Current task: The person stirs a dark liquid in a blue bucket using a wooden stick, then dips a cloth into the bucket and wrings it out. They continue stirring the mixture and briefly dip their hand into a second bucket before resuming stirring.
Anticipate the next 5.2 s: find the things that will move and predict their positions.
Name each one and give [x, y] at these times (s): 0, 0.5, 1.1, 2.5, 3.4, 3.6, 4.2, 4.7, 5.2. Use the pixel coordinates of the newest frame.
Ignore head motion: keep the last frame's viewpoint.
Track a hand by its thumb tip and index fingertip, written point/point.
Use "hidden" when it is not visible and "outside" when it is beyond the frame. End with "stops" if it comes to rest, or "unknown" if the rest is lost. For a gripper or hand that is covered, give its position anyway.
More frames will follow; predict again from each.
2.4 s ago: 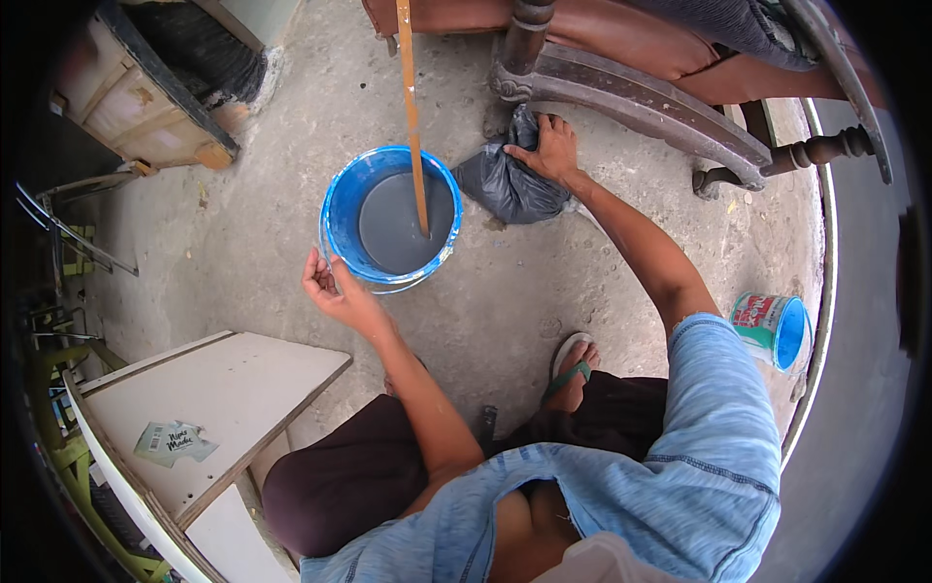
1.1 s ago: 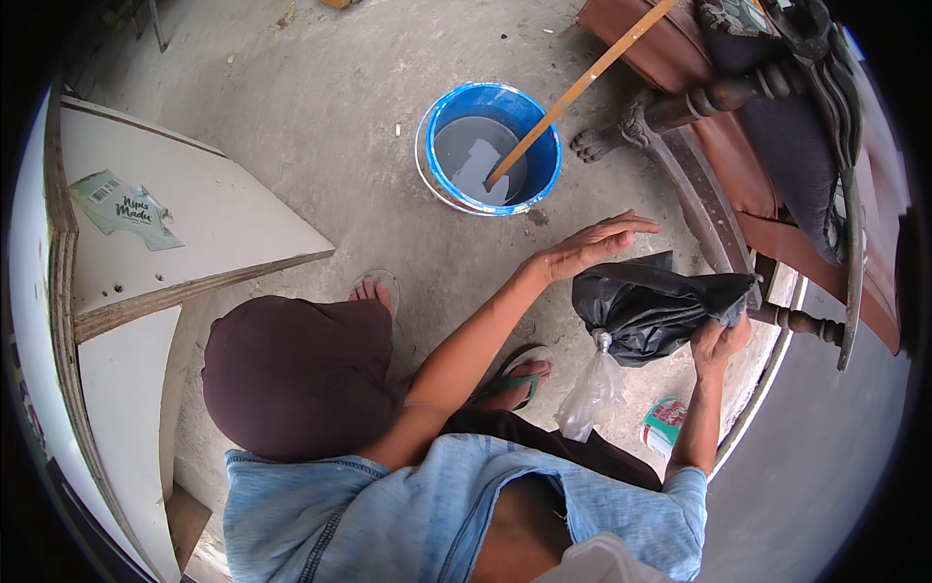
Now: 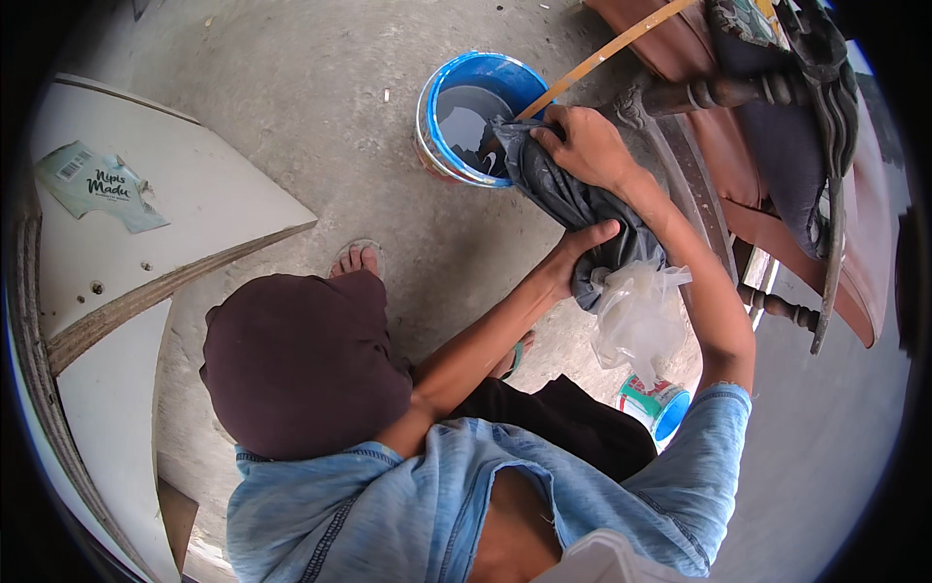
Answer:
dark gray plastic bag with clear knotted end: [590, 219] [586, 211] [567, 199] [557, 184] [554, 184] stops
left hand: [611, 225]/[631, 223] [597, 200]/[620, 195] [614, 197]/[620, 190] [599, 187]/[591, 175] [593, 182]/[585, 172] stops
right hand: [533, 132]/[548, 128] [520, 213]/[542, 133] [543, 217]/[543, 117] [559, 173]/[531, 120] stops

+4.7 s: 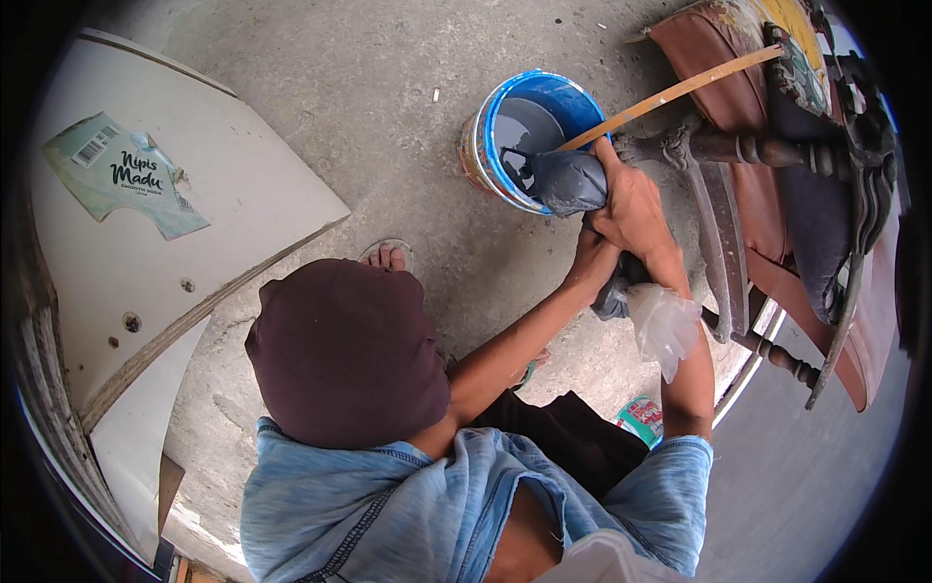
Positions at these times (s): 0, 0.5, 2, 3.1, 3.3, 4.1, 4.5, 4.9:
dark gray plastic bag with clear knotted end: [593, 217] [590, 215] [587, 218] [587, 218] [586, 218] [586, 218] [586, 218] [612, 234]
left hand: [630, 216]/[623, 201] [628, 217]/[623, 200] [624, 211]/[621, 200] [621, 213]/[616, 200] [621, 213]/[616, 200] [619, 211]/[616, 200] [620, 214]/[617, 201] [633, 235]/[638, 233]
right hand: [602, 202]/[590, 156] [602, 201]/[586, 155] [597, 202]/[578, 161] [597, 203]/[585, 168] [597, 204]/[584, 169] [594, 201]/[582, 167] [595, 202]/[583, 168] [576, 214]/[589, 177]

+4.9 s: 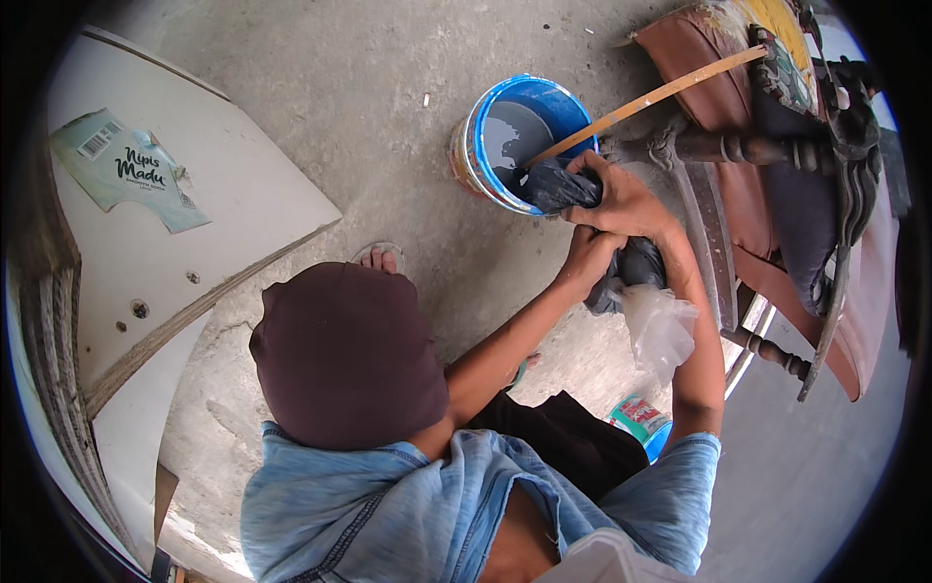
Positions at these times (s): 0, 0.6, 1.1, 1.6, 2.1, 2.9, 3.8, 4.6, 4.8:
left hand: [620, 235]/[625, 232] [629, 232]/[630, 231] [640, 248]/[639, 241] [635, 249]/[636, 240] [633, 248]/[627, 238] [633, 241]/[619, 226] [629, 232]/[609, 209] [628, 245]/[613, 230] [625, 251]/[614, 230]
right hand: [564, 214]/[577, 178] [556, 219]/[569, 129] [582, 197]/[563, 151] [587, 198]/[569, 154] [588, 185]/[573, 144] [594, 181]/[585, 153] [593, 187]/[577, 150] [592, 193]/[580, 173] [577, 201]/[574, 187]

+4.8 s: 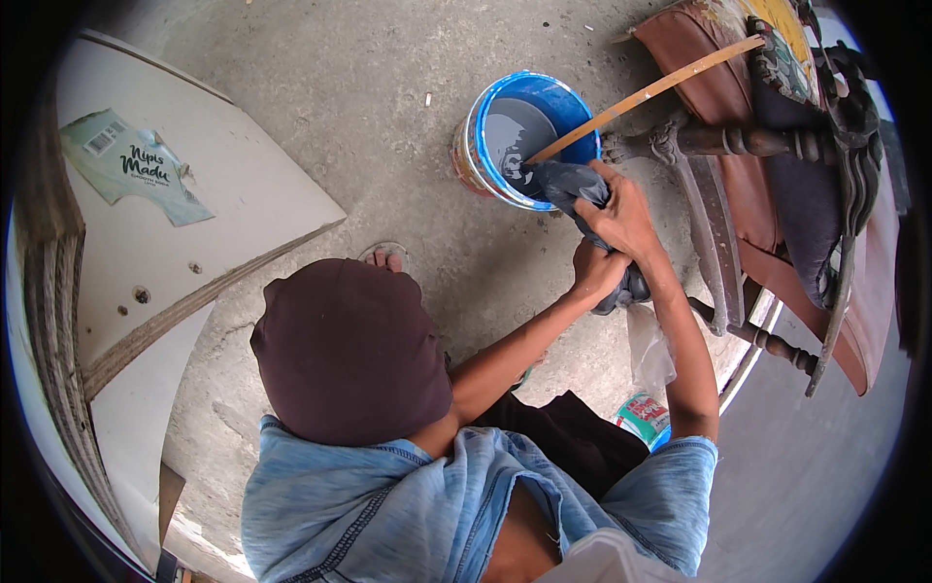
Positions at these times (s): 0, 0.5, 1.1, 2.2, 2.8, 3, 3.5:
left hand: [630, 247]/[618, 226] [625, 254]/[610, 234] [623, 257]/[609, 240] [628, 254]/[615, 250] stops
right hand: [580, 197]/[577, 183] [565, 199]/[580, 185] [550, 189]/[549, 165] [546, 189]/[548, 179] [544, 193]/[547, 180] [544, 193]/[547, 181] [548, 185]/[549, 169]

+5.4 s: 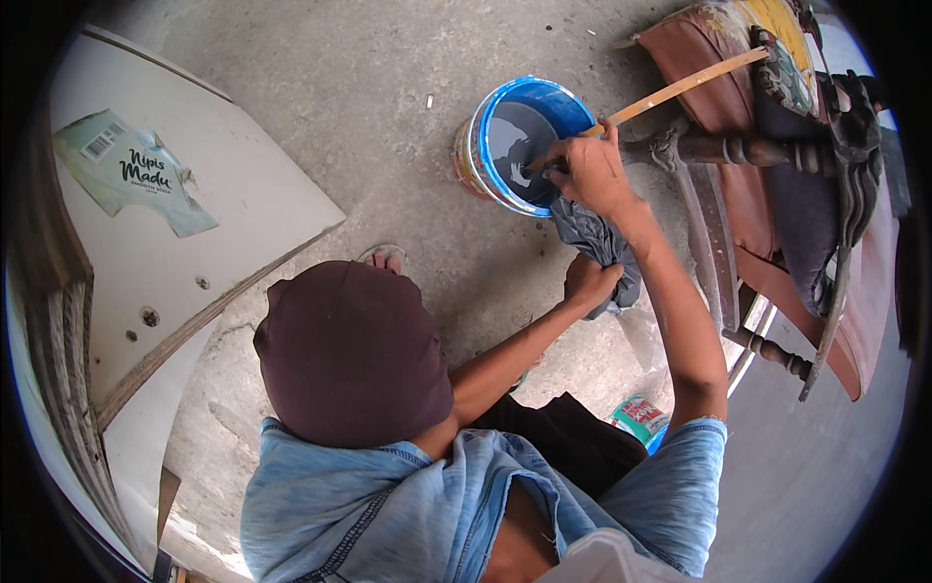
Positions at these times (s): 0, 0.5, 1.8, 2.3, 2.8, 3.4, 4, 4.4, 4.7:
dark gray plastic bag with clear knotted end: [593, 238] [606, 236] [600, 187] [609, 187] stops
left hand: [617, 265]/[605, 261] [623, 269]/[611, 255] [584, 219]/[581, 173] [564, 236]/[569, 206] [565, 245]/[573, 221] [572, 247]/[577, 225] [572, 246]/[577, 226] [565, 247]/[574, 228] [566, 228]/[581, 215]
right hand: [558, 177]/[552, 164] [581, 166]/[588, 161] [623, 190]/[631, 187] [648, 184]/[652, 184] [525, 137]/[521, 133] [525, 134]/[523, 132] [517, 138]/[519, 131] [518, 143]/[514, 129] [541, 135]/[529, 123]

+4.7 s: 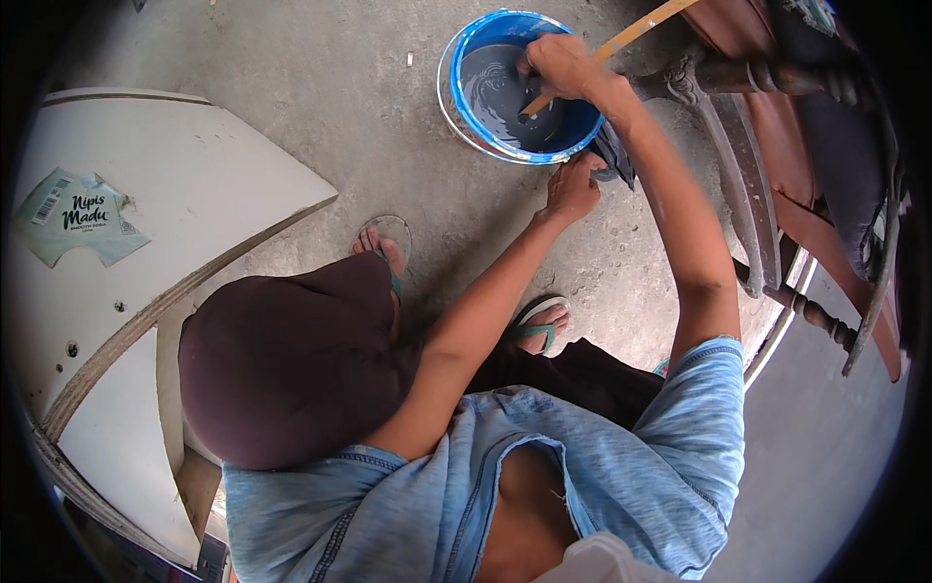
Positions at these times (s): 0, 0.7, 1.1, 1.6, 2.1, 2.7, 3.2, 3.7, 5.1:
blue bucket with green and red label: [663, 370] [663, 370] [663, 370] [663, 370] [663, 370] [663, 370] [663, 370] [663, 370] [706, 354]
left hand: [584, 182]/[599, 166] [614, 137]/[604, 140] [604, 155]/[588, 133] [582, 177]/[581, 159] [580, 175]/[580, 163] [581, 180]/[580, 169] [580, 179]/[575, 162] [630, 81]/[619, 70] [603, 58]/[590, 55]
right hand: [539, 82]/[523, 71] [491, 80]/[487, 79] [498, 83]/[496, 82] [507, 91]/[498, 81] [507, 86]/[508, 77] [512, 94]/[501, 74] [507, 86]/[502, 67] [659, 83]/[643, 89] [683, 380]/[663, 368]

